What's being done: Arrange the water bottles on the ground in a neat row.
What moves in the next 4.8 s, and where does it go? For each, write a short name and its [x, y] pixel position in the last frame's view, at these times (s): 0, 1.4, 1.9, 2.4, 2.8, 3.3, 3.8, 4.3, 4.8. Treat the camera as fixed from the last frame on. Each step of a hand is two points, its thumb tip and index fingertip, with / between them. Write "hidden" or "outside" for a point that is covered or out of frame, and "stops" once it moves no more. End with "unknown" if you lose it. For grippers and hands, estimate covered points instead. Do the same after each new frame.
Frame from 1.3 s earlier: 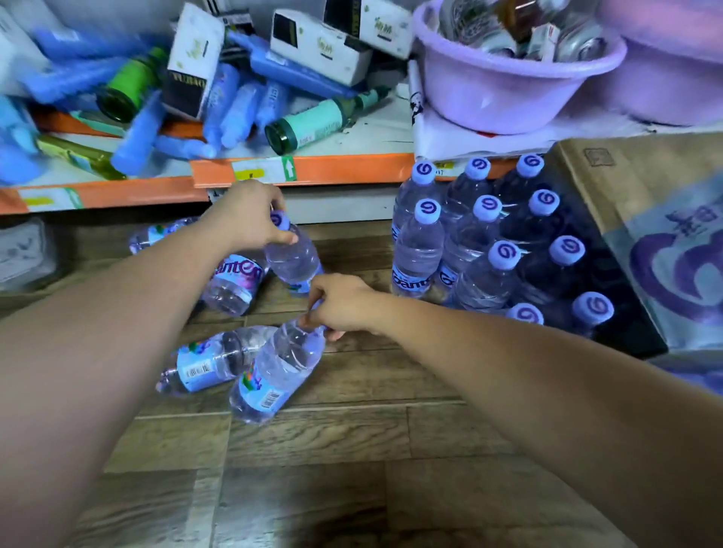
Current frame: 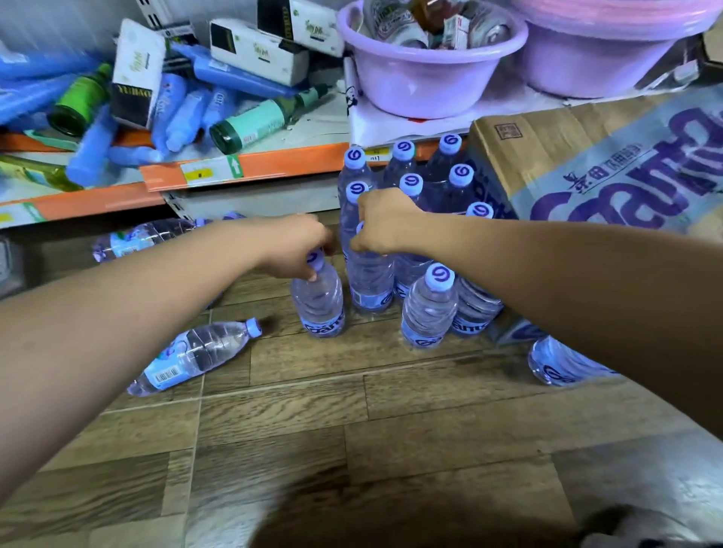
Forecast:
clear water bottle with blue cap: [317, 298] [380, 316] stops
clear water bottle with blue cap: [371, 271] [376, 245] [366, 273] stops
clear water bottle with blue cap: [194, 355] [194, 355] [194, 355] [214, 501] [216, 482] [253, 376] [252, 384] [236, 347] [262, 238]
clear water bottle with blue cap: [199, 264] [199, 264] [199, 264] [199, 264] [199, 264] [193, 264] [219, 274] [242, 240] [297, 218]
left hand: [314, 276]/[321, 259] [390, 290]/[396, 260] [301, 427]/[303, 369] [283, 465]/[294, 438] [269, 413]/[274, 404] [241, 297]/[240, 304] [252, 301]/[249, 298] [243, 287]/[226, 282] [259, 210]/[247, 192]
right hand: [359, 240]/[372, 234] [339, 242]/[380, 237] [304, 199]/[345, 199] [277, 216]/[305, 205] [252, 255]/[260, 237] [231, 249]/[202, 229] [264, 264]/[242, 243] [240, 240]/[249, 217] [280, 184]/[276, 173]

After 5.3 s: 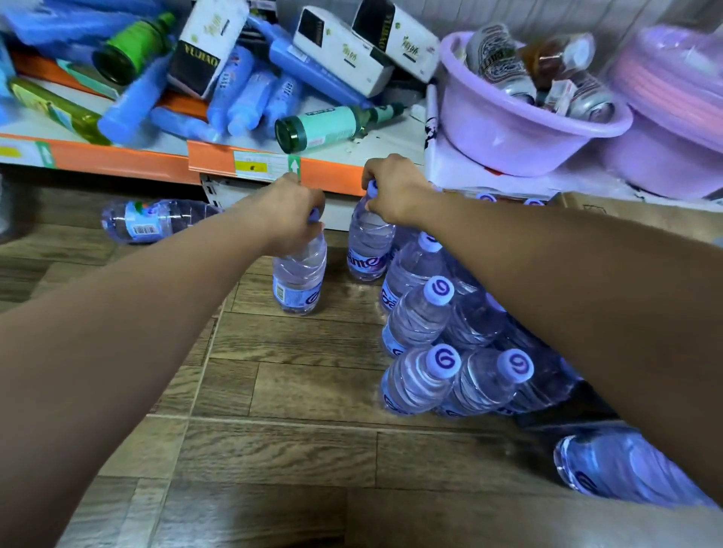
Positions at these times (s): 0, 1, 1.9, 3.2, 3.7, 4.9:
clear water bottle with blue cap: [299, 269] [355, 260] [368, 245] stops
clear water bottle with blue cap: [369, 235] [379, 237] [368, 210] stops
clear water bottle with blue cap: [151, 270] [151, 270] [151, 270] [141, 280] [102, 275] [317, 373]
clear water bottle with blue cap: [156, 220] [156, 220] [156, 220] [155, 228] [157, 238] [368, 336]
left hand: [323, 219]/[317, 211] [349, 230]/[363, 215] [360, 250]/[340, 204] [212, 293]/[215, 272] [159, 283]/[164, 262] [327, 347]/[331, 320]
right hand: [373, 200]/[366, 185] [372, 201]/[369, 193] [347, 173]/[367, 147] [216, 258]/[220, 252] [175, 254]/[186, 237] [356, 282]/[384, 301]

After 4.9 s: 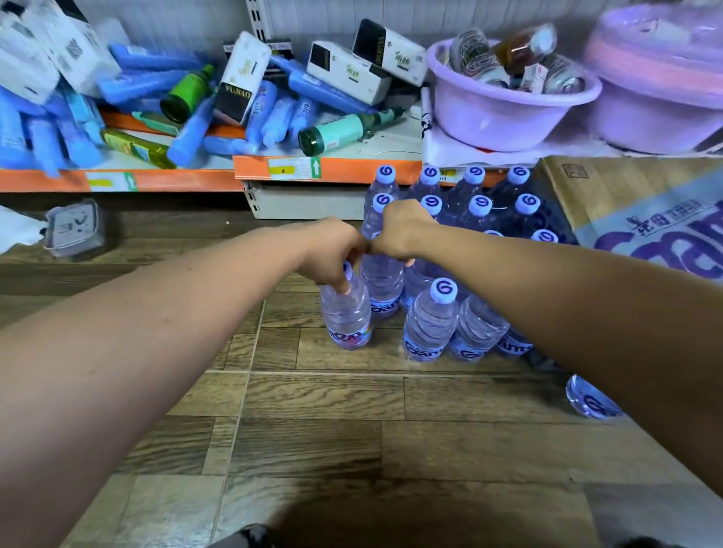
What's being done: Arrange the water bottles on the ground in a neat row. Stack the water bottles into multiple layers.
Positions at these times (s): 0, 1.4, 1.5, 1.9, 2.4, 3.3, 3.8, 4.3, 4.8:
clear water bottle with blue cap: [346, 308] [385, 309] stops
clear water bottle with blue cap: [382, 277] [398, 241] [396, 242] [388, 246] [378, 250] stops
clear water bottle with blue cap: [478, 328] [478, 328] [478, 328] [478, 328] [478, 328] [494, 363] outside outside outside
clear water bottle with blue cap: [516, 341] [516, 341] [516, 341] [516, 341] [516, 341] [564, 350] outside outside outside
left hand: [351, 287]/[352, 268] [430, 283]/[416, 264] [449, 279]/[424, 269] [500, 262]/[500, 204] [533, 304]/[508, 235] [529, 337]/[526, 300] outside outside outside
right hand: [370, 240]/[392, 249] [395, 211]/[415, 232] [423, 202]/[445, 218] [521, 235]/[520, 198] [567, 280]/[550, 230] [590, 309]/[604, 296] outside outside outside

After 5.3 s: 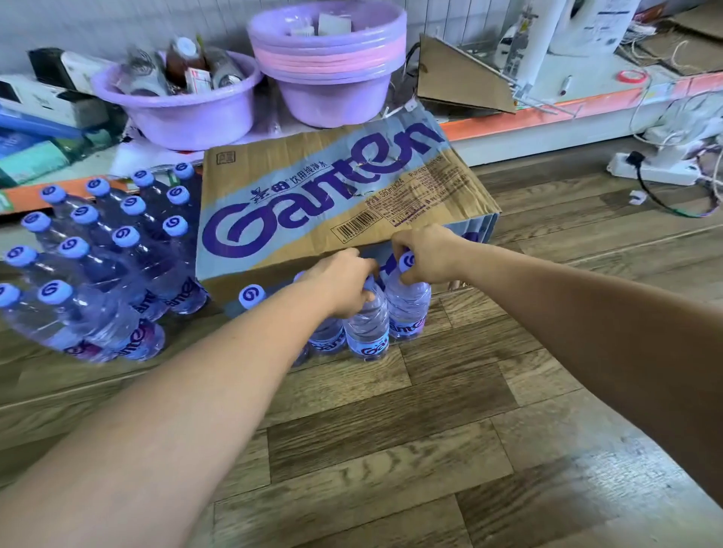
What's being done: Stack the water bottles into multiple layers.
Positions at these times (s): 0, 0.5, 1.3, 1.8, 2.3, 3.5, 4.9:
clear water bottle with blue cap: [104, 323] [104, 323] [104, 323] [104, 323] [104, 323] [104, 323] [234, 172]
clear water bottle with blue cap: [43, 322] [43, 322] [43, 322] [43, 322] [43, 322] [43, 322] [121, 190]
clear water bottle with blue cap: [408, 298] [412, 298] [411, 295] [402, 296] [388, 298] hidden [396, 293]
left hand: [375, 290]/[369, 277] [380, 285]/[373, 269] [369, 295]/[373, 266] [355, 285]/[365, 266] [341, 299]/[356, 240] outside [72, 70]/outside
right hand: [400, 279]/[400, 258] [406, 275]/[407, 253] [398, 273]/[404, 254] [393, 276]/[394, 258] [376, 284]/[382, 256] [73, 293]/[79, 246] [147, 49]/[147, 45]

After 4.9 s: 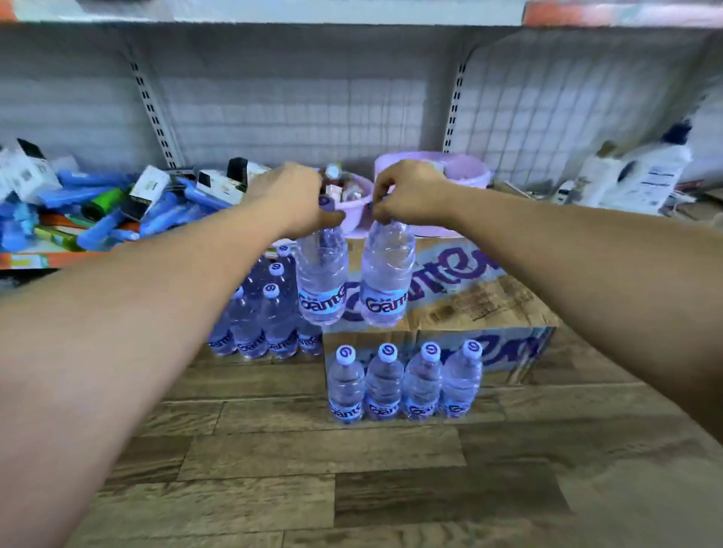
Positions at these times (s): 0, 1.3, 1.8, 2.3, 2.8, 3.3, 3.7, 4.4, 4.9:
clear water bottle with blue cap: [386, 269] [560, 368] [554, 373] [550, 375] [534, 375] stops
clear water bottle with blue cap: [322, 269] [492, 379] [488, 393] stops
clear water bottle with blue cap: [277, 321] [277, 321] [277, 321] [277, 321] [277, 321] [277, 321] [276, 333] [235, 416] [319, 436]
clear water bottle with blue cap: [310, 337] [310, 337] [310, 337] [310, 337] [310, 337] [310, 337] [297, 326] [276, 402] [373, 434]
left hand: [340, 213]/[308, 205] [522, 335]/[507, 321] [502, 348]/[498, 331] [512, 327]/[492, 307] [331, 291]/[321, 256] [258, 305]/[247, 276] [271, 314]/[275, 282] [239, 389]/[236, 378] [316, 415]/[319, 400]
right hand: [380, 210]/[374, 205] [549, 346]/[536, 339] [550, 355]/[540, 342] [527, 352]/[537, 331] [380, 301]/[390, 273] [283, 307]/[290, 271] [300, 309]/[296, 287] [271, 381]/[276, 369] [364, 412]/[365, 395]

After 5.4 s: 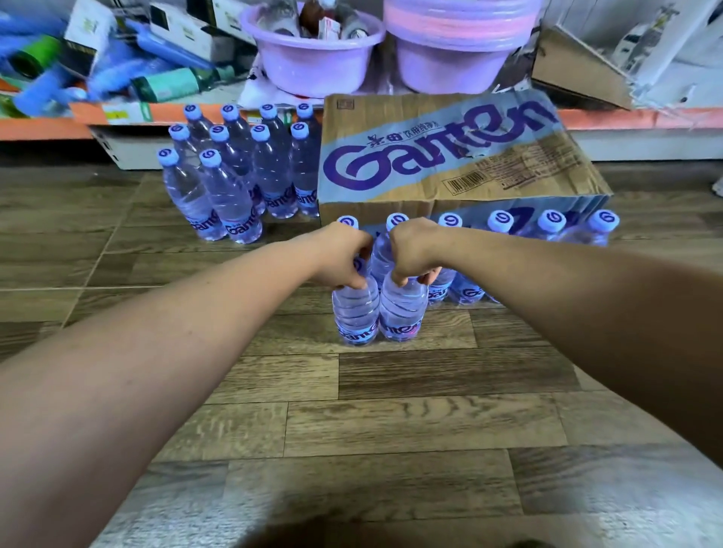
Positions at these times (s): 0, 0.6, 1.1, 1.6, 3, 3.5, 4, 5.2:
clear water bottle with blue cap: [229, 198] [229, 198] [229, 198] [236, 214] [433, 132] [549, 203] [500, 288] [484, 304]
clear water bottle with blue cap: [190, 197] [190, 197] [190, 197] [190, 207] [322, 110] [489, 201] [456, 295] [443, 307]
left hand: [364, 284]/[364, 263] [267, 177]/[258, 124] [171, 171]/[150, 127] [182, 182]/[174, 147] [342, 8]/outside [542, 115]/[508, 105] [484, 264]/[477, 263] [472, 282]/[463, 261]
right hand: [400, 279]/[409, 271] [296, 191]/[307, 138] [210, 178]/[208, 126] [217, 189]/[203, 153] [444, 12]/outside [607, 121]/[585, 109] [528, 260]/[518, 248] [502, 280]/[495, 264]

